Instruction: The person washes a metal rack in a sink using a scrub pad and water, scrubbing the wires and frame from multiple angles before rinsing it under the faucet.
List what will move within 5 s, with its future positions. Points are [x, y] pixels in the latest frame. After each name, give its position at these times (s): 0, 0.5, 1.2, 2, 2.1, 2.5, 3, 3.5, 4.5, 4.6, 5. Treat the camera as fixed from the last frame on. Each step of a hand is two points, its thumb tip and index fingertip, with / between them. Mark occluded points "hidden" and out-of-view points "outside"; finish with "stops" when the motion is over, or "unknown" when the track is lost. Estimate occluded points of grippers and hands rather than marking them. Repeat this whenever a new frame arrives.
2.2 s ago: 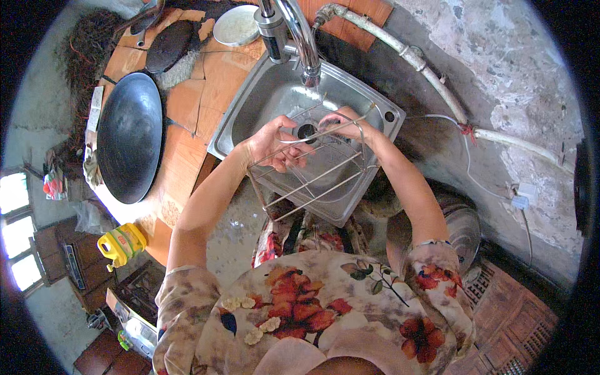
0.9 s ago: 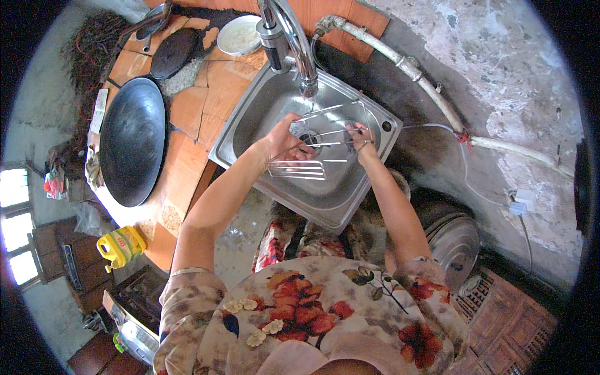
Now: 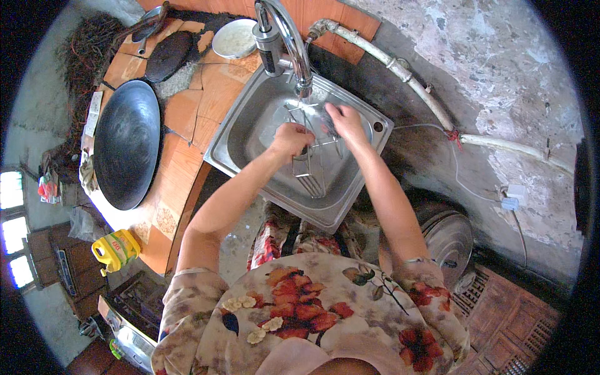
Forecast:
metal wire rack: [309, 152] [295, 144] [304, 136] [301, 131] [300, 131] [294, 140] [304, 147] [284, 137] [278, 140] [278, 139] [277, 134]
steel wool scrub pad: [333, 122] [317, 120] [332, 123] [337, 121] [339, 119] [332, 119] [340, 128] [313, 130] [315, 106] [320, 111] [324, 106]
left hand: [314, 138]/[311, 138] [300, 138]/[297, 137] [306, 121]/[291, 117] [297, 122]/[303, 122] [295, 129]/[301, 122] [295, 130]/[306, 128] [302, 133]/[309, 144] [313, 150]/[308, 145] [307, 162]/[301, 161] [305, 161]/[298, 160] [300, 161]/[295, 160]
right hand: [326, 105]/[330, 114] [311, 101]/[307, 109] [331, 99]/[327, 109] [339, 102]/[337, 109] [341, 101]/[339, 108] [324, 99]/[330, 110] [333, 109]/[341, 123] [298, 124]/[311, 128] [308, 107]/[312, 104] [324, 97]/[319, 99] [319, 97]/[316, 98]

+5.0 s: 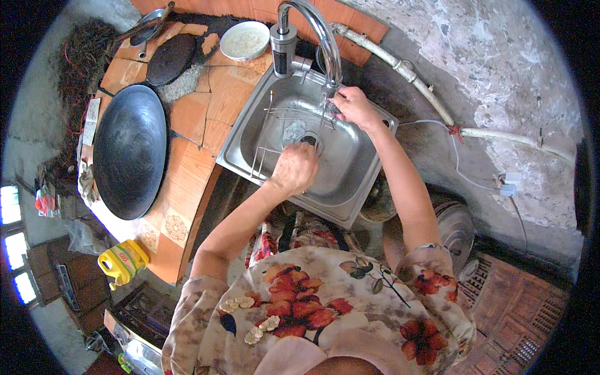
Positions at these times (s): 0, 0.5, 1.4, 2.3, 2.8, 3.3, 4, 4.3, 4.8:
metal wire rack: [291, 135] [288, 126] [306, 136] [298, 138] [299, 131] [301, 145] [299, 142] [304, 135] [299, 143]
steel wool scrub pad: [334, 106] [333, 109] [330, 102] [319, 122] [321, 101] [307, 93] [307, 116] [323, 111] [318, 116]
left hand: [314, 160]/[309, 159] [312, 160]/[308, 157] [331, 131]/[334, 130] [310, 130]/[319, 146] [313, 144]/[321, 147] [308, 137]/[310, 129] [291, 107]/[323, 107] [288, 116]/[299, 115] [276, 115]/[306, 102]
right hand: [328, 97]/[325, 99] [326, 104]/[329, 111] [321, 106]/[326, 96] [312, 109]/[310, 116] [311, 95]/[312, 91] [296, 92]/[298, 87] [299, 114]/[300, 112] [314, 117]/[316, 106] [311, 116]/[319, 109]

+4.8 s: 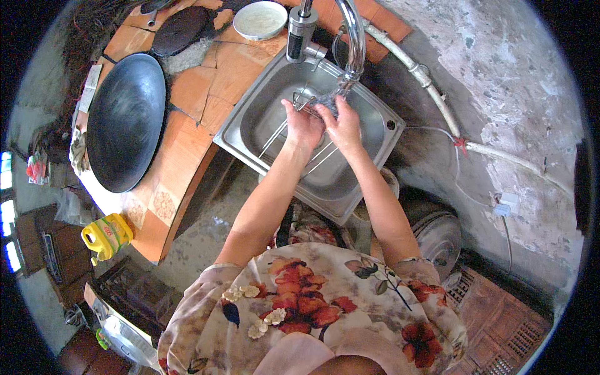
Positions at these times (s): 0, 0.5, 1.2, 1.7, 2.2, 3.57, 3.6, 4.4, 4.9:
metal wire rack: [302, 131] [305, 143] [312, 146] [313, 140] [305, 136] [297, 123] [297, 123] [296, 122] [317, 123]
steel wool scrub pad: [325, 106] [314, 109] [312, 112] [312, 129] [331, 100] [339, 119] [339, 119] [347, 112] [300, 99]
left hand: [282, 99]/[314, 90] [293, 100]/[319, 97] [300, 102]/[323, 102] [299, 113]/[312, 111] [296, 120]/[301, 125] [269, 120]/[269, 121] [269, 121]/[269, 121] [266, 121]/[265, 121] [284, 112]/[289, 114]
right hand: [319, 105]/[327, 98] [309, 109]/[313, 102] [313, 116]/[312, 106] [311, 131]/[310, 118] [328, 103]/[332, 94] [335, 102]/[341, 113] [336, 101]/[340, 116] [341, 113]/[349, 97] [298, 103]/[308, 96]

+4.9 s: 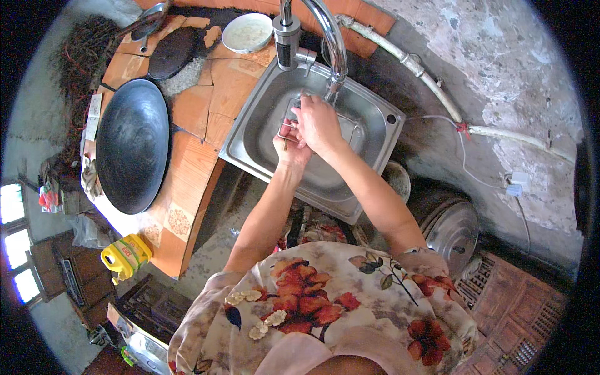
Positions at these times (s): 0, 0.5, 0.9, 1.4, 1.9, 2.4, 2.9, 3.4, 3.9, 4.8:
metal wire rack: [317, 127] [311, 117] [312, 115] [305, 107] [310, 111] [303, 119] [297, 115] [296, 118] [289, 139] [316, 139]
steel wool scrub pad: [297, 106] [314, 139] [318, 145] [340, 151] [332, 139] [340, 113] [337, 104] [313, 112] [301, 113] [339, 116]
left hand: [284, 120]/[289, 121] [281, 112]/[310, 125] [310, 118]/[313, 127] [307, 114]/[316, 113] [310, 121]/[324, 127] [317, 145]/[323, 140] [306, 141]/[301, 128] [308, 151]/[298, 136] [289, 155]/[288, 156] [298, 164]/[300, 151]
right hand: [295, 110]/[304, 102] [313, 141]/[309, 125] [322, 153]/[315, 136] [331, 157]/[339, 140] [323, 140]/[324, 131] [341, 100]/[339, 105] [334, 110]/[342, 98] [307, 116]/[312, 107] [300, 119]/[300, 103] [331, 124]/[324, 111]

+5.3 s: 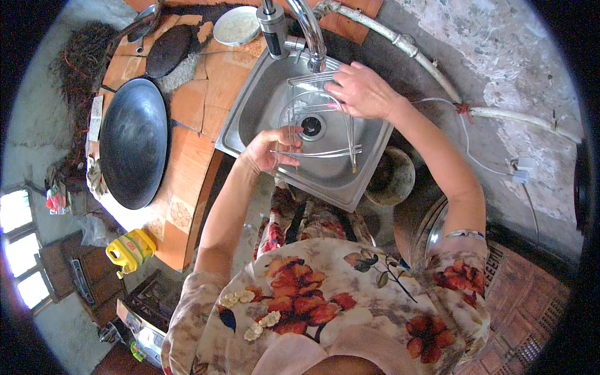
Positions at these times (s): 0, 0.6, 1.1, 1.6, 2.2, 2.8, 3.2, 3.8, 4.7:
metal wire rack: [319, 122] [319, 135] [329, 125] [316, 130] [304, 115] [310, 105] [312, 98] [323, 99] [299, 114]
steel wool scrub pad: [350, 96] [375, 90] [338, 111] [320, 115] [338, 94] [322, 105] [306, 116] [294, 109] [315, 104]
left hand: [288, 139]/[302, 129] [287, 148]/[304, 124] [292, 116]/[315, 97] [305, 104]/[314, 99] [282, 92]/[290, 104] [286, 96]/[292, 108] [280, 94]/[292, 103] [290, 94]/[300, 100] [287, 95]/[299, 107]
right hand: [335, 106]/[333, 89] [375, 85]/[367, 82] [329, 98]/[326, 101] [304, 106]/[300, 105] [329, 86]/[328, 88] [317, 93]/[322, 87] [306, 109]/[314, 99] [295, 117]/[299, 98] [317, 107]/[312, 94]

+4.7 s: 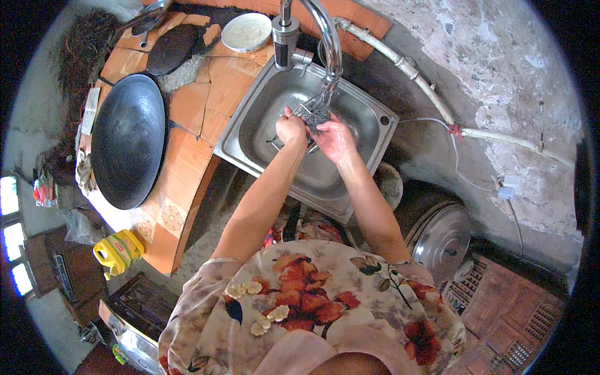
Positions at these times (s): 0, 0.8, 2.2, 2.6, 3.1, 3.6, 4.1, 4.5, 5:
metal wire rack: [300, 127] [304, 126] [315, 144] [318, 143] [320, 139] [328, 138] [317, 120] [311, 135] [306, 131]
steel wool scrub pad: [317, 118] [317, 109] [310, 103] [321, 104] [337, 103] [338, 98] [331, 114] [313, 145] [312, 125]
left hand: [288, 107]/[299, 120] [301, 144]/[271, 104] [302, 125]/[292, 105] [303, 125]/[292, 105] [301, 117]/[291, 100] [309, 118]/[301, 104] [327, 145]/[331, 132] [316, 128]/[309, 129] [300, 146]/[301, 135]
right hand: [319, 121]/[315, 108] [313, 95]/[311, 99] [312, 107]/[310, 99] [325, 106]/[320, 98] [338, 107]/[334, 99] [332, 100]/[333, 94] [316, 108]/[318, 102] [306, 150]/[308, 134] [308, 131]/[314, 114]

